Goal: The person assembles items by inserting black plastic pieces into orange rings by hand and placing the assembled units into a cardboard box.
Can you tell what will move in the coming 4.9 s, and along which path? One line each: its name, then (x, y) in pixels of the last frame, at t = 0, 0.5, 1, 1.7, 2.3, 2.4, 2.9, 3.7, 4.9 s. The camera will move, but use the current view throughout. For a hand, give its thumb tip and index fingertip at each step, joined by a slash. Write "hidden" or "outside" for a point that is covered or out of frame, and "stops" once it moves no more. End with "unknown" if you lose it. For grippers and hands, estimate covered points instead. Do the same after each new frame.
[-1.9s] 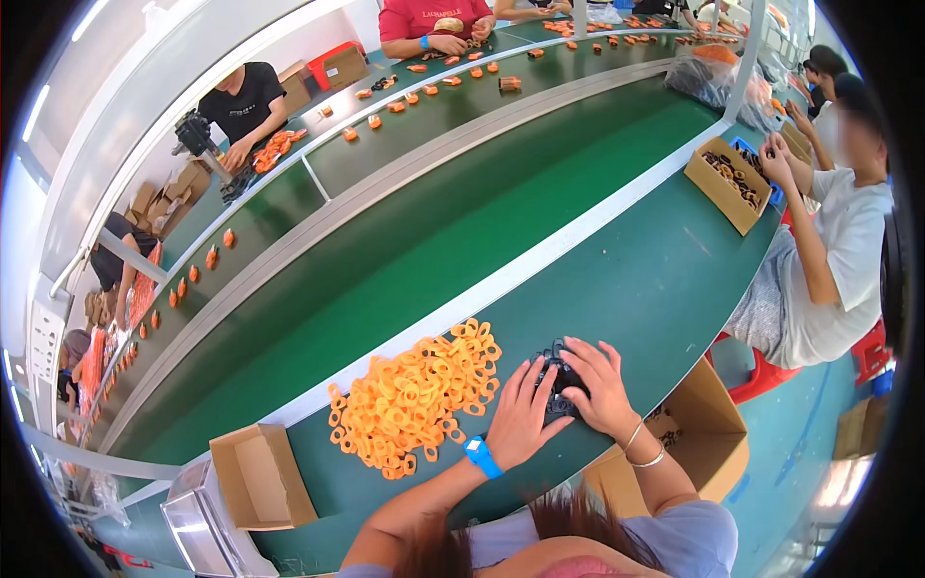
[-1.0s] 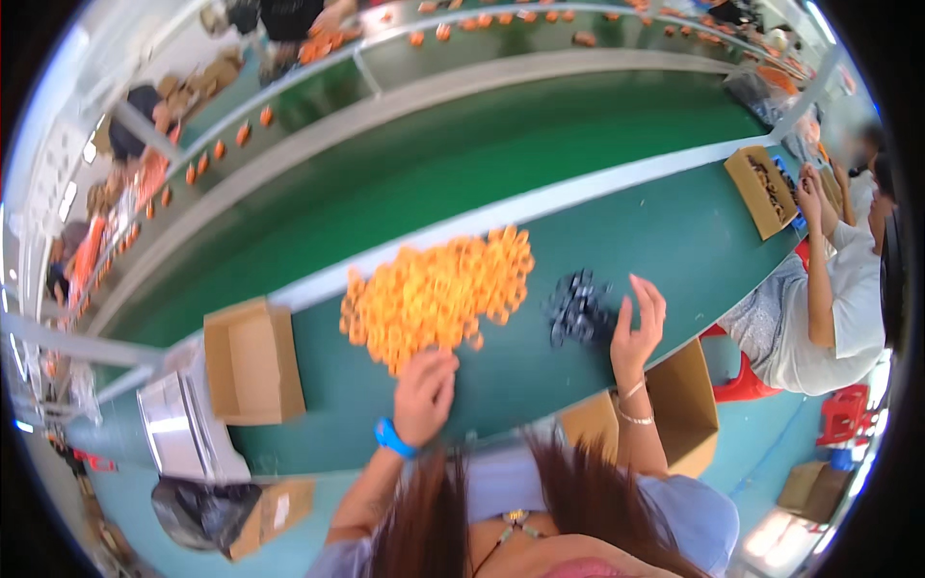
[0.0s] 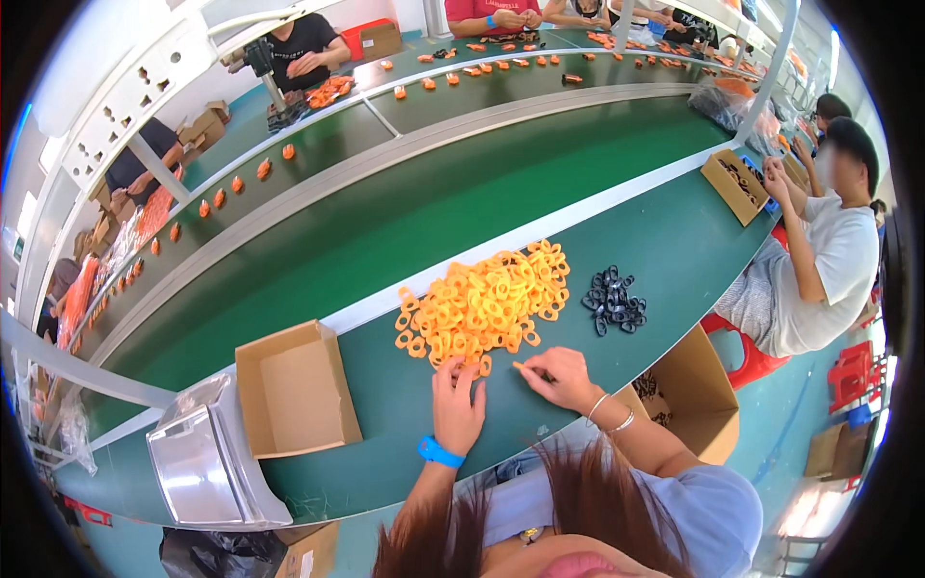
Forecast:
orange plastic ring: hidden (465, 384) (467, 413) (467, 413) (467, 413) (467, 413) (467, 413) (467, 413) (481, 407)
orange plastic ring: (520, 367) (501, 377) stops
left hand: (480, 384)/(477, 364) (485, 391)/(483, 376) (422, 508)/(415, 503) (407, 472)/(407, 469) (413, 478)/(418, 474) (413, 493)/(417, 488) (428, 492)/(430, 483) (447, 472)/(456, 458) (474, 416)/(471, 396)
right hand: (517, 368)/(525, 366) (515, 367)/(512, 352) (527, 367)/(510, 360) (534, 370)/(520, 366) (544, 417)/(489, 407) (491, 520)/(452, 509) outside (788, 385)/(820, 361) (528, 402)/(522, 393)

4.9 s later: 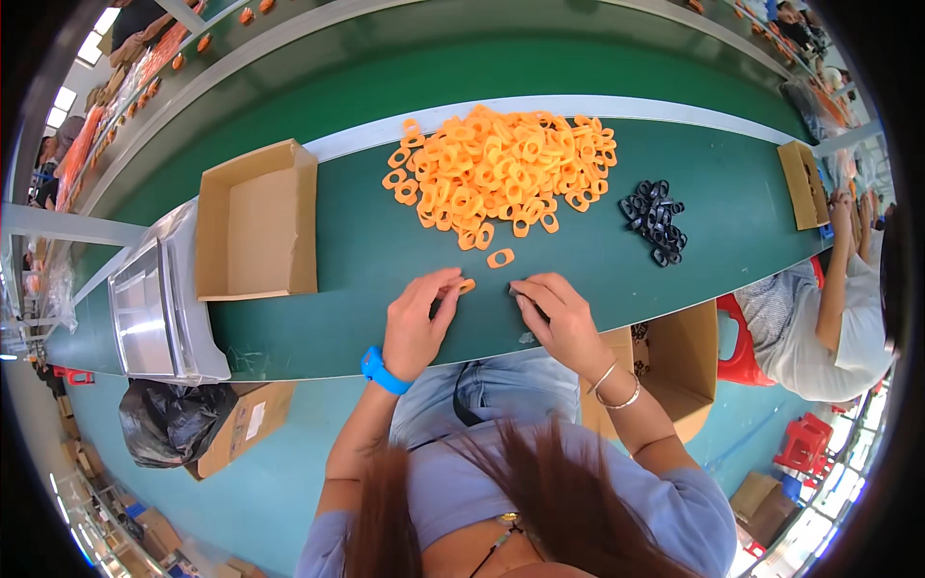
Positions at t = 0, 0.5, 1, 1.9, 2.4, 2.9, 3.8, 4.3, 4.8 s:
orange plastic ring: (464, 286) (456, 278) (471, 286) (480, 300) (483, 301) hidden hidden hidden hidden
black plastic piece: (513, 289) (515, 277) (515, 284) (519, 272) (513, 294) (483, 298) (478, 302) stops
left hand: (453, 295)/(455, 270) (450, 291)/(451, 272) (472, 302)/(462, 286) (490, 316)/(467, 293) (476, 318)/(469, 299) stops
right hand: (520, 299)/(516, 286) (520, 288)/(525, 266) (526, 295)/(523, 281) (530, 280)/(530, 271) (517, 308)/(515, 286) (488, 311)/(485, 293) (490, 310)/(485, 294) (484, 314)/(479, 298) (489, 318)/(483, 296)

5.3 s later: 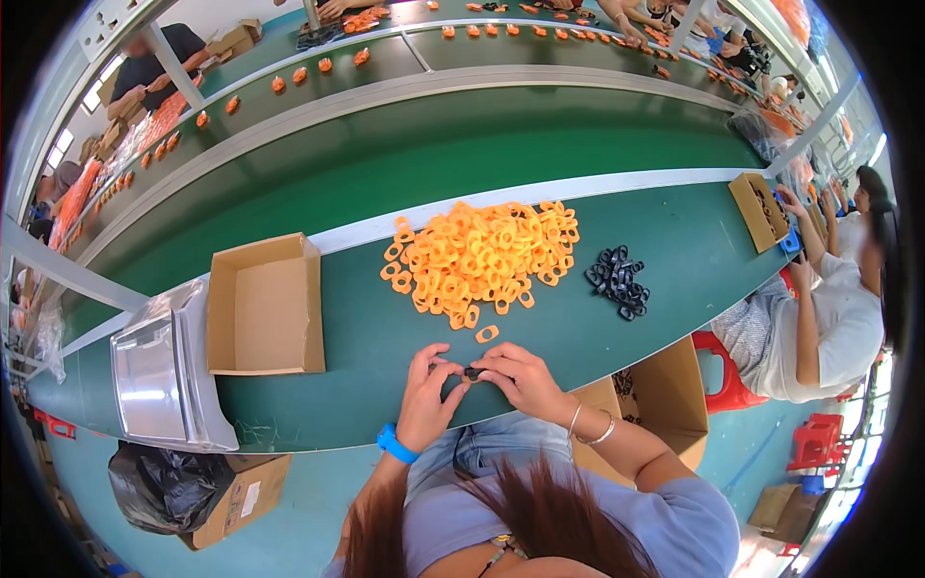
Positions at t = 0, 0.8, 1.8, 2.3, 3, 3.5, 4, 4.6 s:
black plastic piece: (473, 373) (509, 348) (503, 349) (480, 376) (480, 374) (343, 327) (254, 336) (254, 336)
orange plastic ring: (487, 334) (487, 334) (487, 334) (487, 334) (487, 334) (487, 334) (485, 331) (512, 296)
left hand: (465, 388)/(460, 372) (467, 380)/(463, 365) (469, 382)/(465, 367) (468, 391)/(464, 375) (469, 388)/(465, 372) (333, 377)/(307, 354) (474, 353)/(472, 333) (564, 206)/(568, 211)
right hand: (483, 378)/(476, 366) (514, 362)/(510, 343) (508, 364)/(501, 344) (485, 387)/(479, 370) (489, 383)/(481, 365) (359, 342)/(335, 324) (579, 283)/(579, 271) (613, 233)/(613, 226)

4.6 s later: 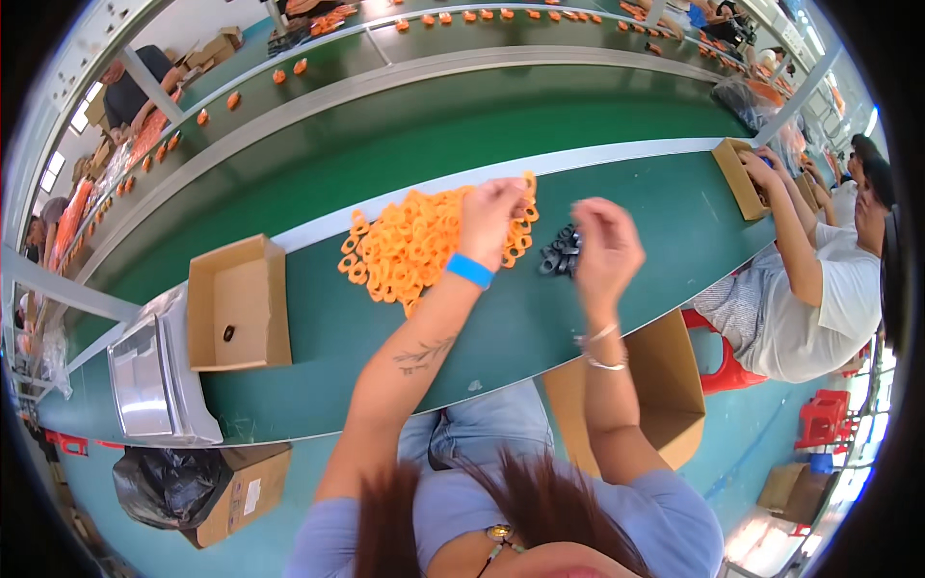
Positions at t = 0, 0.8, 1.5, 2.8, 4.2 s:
orange plastic ring: (469, 284) (500, 239) (467, 246) (420, 349) (408, 353)
black plastic piece: hidden (535, 276) (556, 273) (489, 342) (486, 331)
left hand: (517, 189)/(524, 194) (497, 238)/(497, 234) (464, 242)/(470, 240) (418, 351)/(413, 344) (405, 356)/(393, 349)
right hand: (569, 213)/(568, 206) (547, 280)/(546, 269) (551, 274)/(555, 262) (501, 342)/(491, 335) (518, 323)/(499, 303)

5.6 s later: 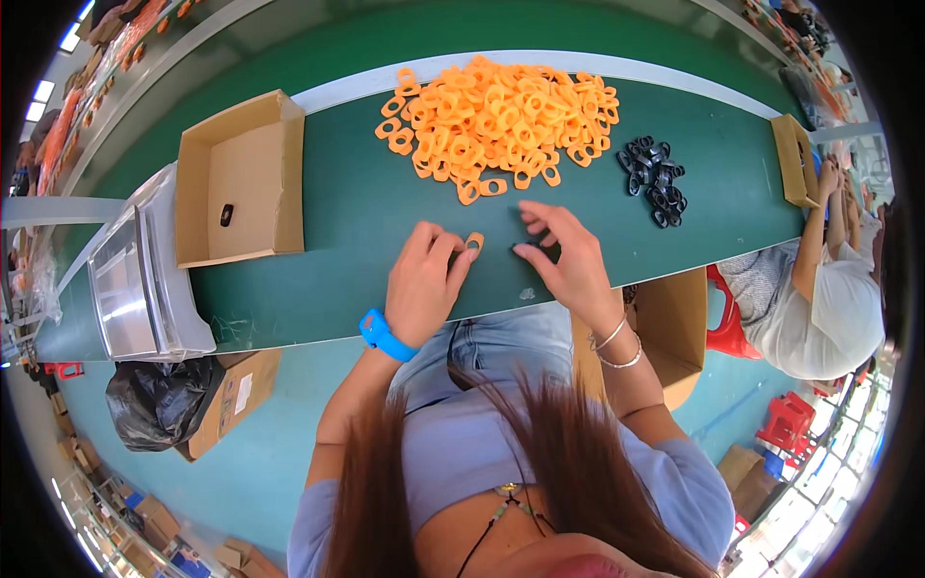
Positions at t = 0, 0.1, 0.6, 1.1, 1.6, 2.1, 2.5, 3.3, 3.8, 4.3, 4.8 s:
black plastic piece: (522, 249) (526, 246) (530, 237) (497, 254) (516, 238) (491, 251) (481, 257) (457, 246) (240, 203) (254, 206) (261, 184)
orange plastic ring: (493, 186) (493, 186) (493, 186) (493, 186) (493, 186) (493, 186) (493, 186) (493, 186) (493, 186) (490, 231) (492, 229)
left hand: (468, 256)/(460, 249) (471, 270)/(463, 258) (482, 268)/(469, 243) (470, 269)/(466, 255) (473, 268)/(467, 253) (471, 269)/(466, 252) (470, 269)/(465, 252) (440, 262)/(429, 242) (236, 215)/(229, 207) (255, 227)/(240, 213) (248, 198)/(251, 178)
right hand: (521, 245)/(525, 210) (530, 244)/(535, 209) (530, 252)/(531, 228) (499, 267)/(496, 244) (525, 236)/(521, 221) (500, 265)/(496, 244) (494, 269)/(490, 247) (496, 260)/(487, 225) (517, 213)/(514, 194) (509, 231)/(508, 214) (504, 222)/(500, 203)

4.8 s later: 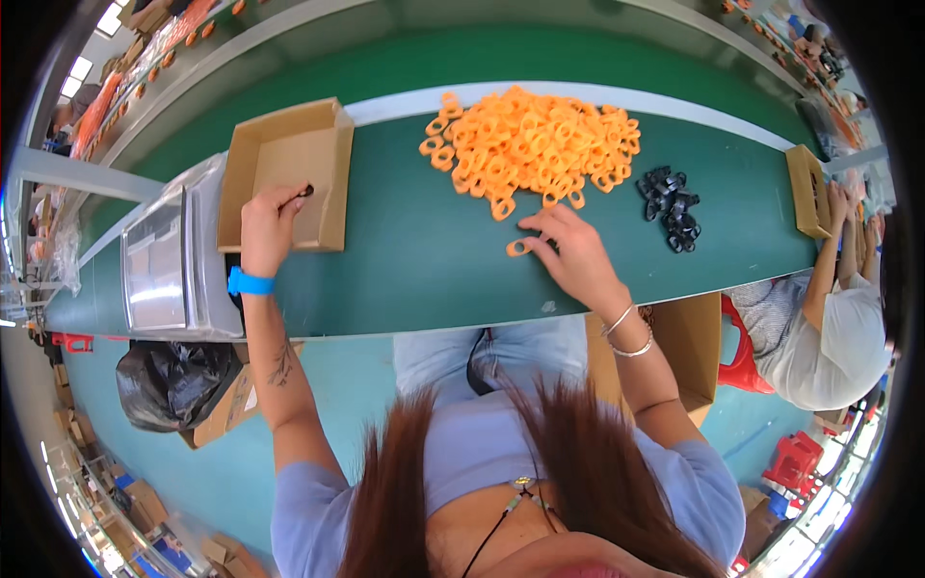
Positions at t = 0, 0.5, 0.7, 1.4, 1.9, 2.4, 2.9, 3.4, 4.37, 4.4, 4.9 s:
black plastic piece: (305, 191) (312, 201) (293, 212) (307, 205) stops
orange plastic ring: (519, 247) (524, 259) (524, 259) (517, 266) (532, 259) (525, 264) (558, 236) (601, 199) (553, 0) outside (542, 23)
black plastic piece: hidden hidden hidden hidden hidden (631, 222) (602, 237) (598, 214) (566, 48) (564, 45) (587, 66)
left hand: (293, 202)/(297, 184) (306, 207)/(310, 187) (294, 210)/(294, 186) (309, 207)/(313, 199) (301, 209)/(308, 201) (517, 290)/(517, 268) (529, 276)/(532, 264) (579, 221)/(567, 196) (550, 44)/(547, 37) (548, 44)/(547, 36) (532, 59)/(539, 55)
right hand: (529, 245)/(526, 227) (721, 80)/(738, 40) (643, 103)/(634, 68) (525, 266)/(527, 254) (538, 262)/(539, 244) (628, 231)/(636, 228) (608, 239)/(612, 234) (588, 227)/(598, 211) (565, 50)/(557, 43) (564, 50)/(556, 43) (602, 67)/(573, 62)

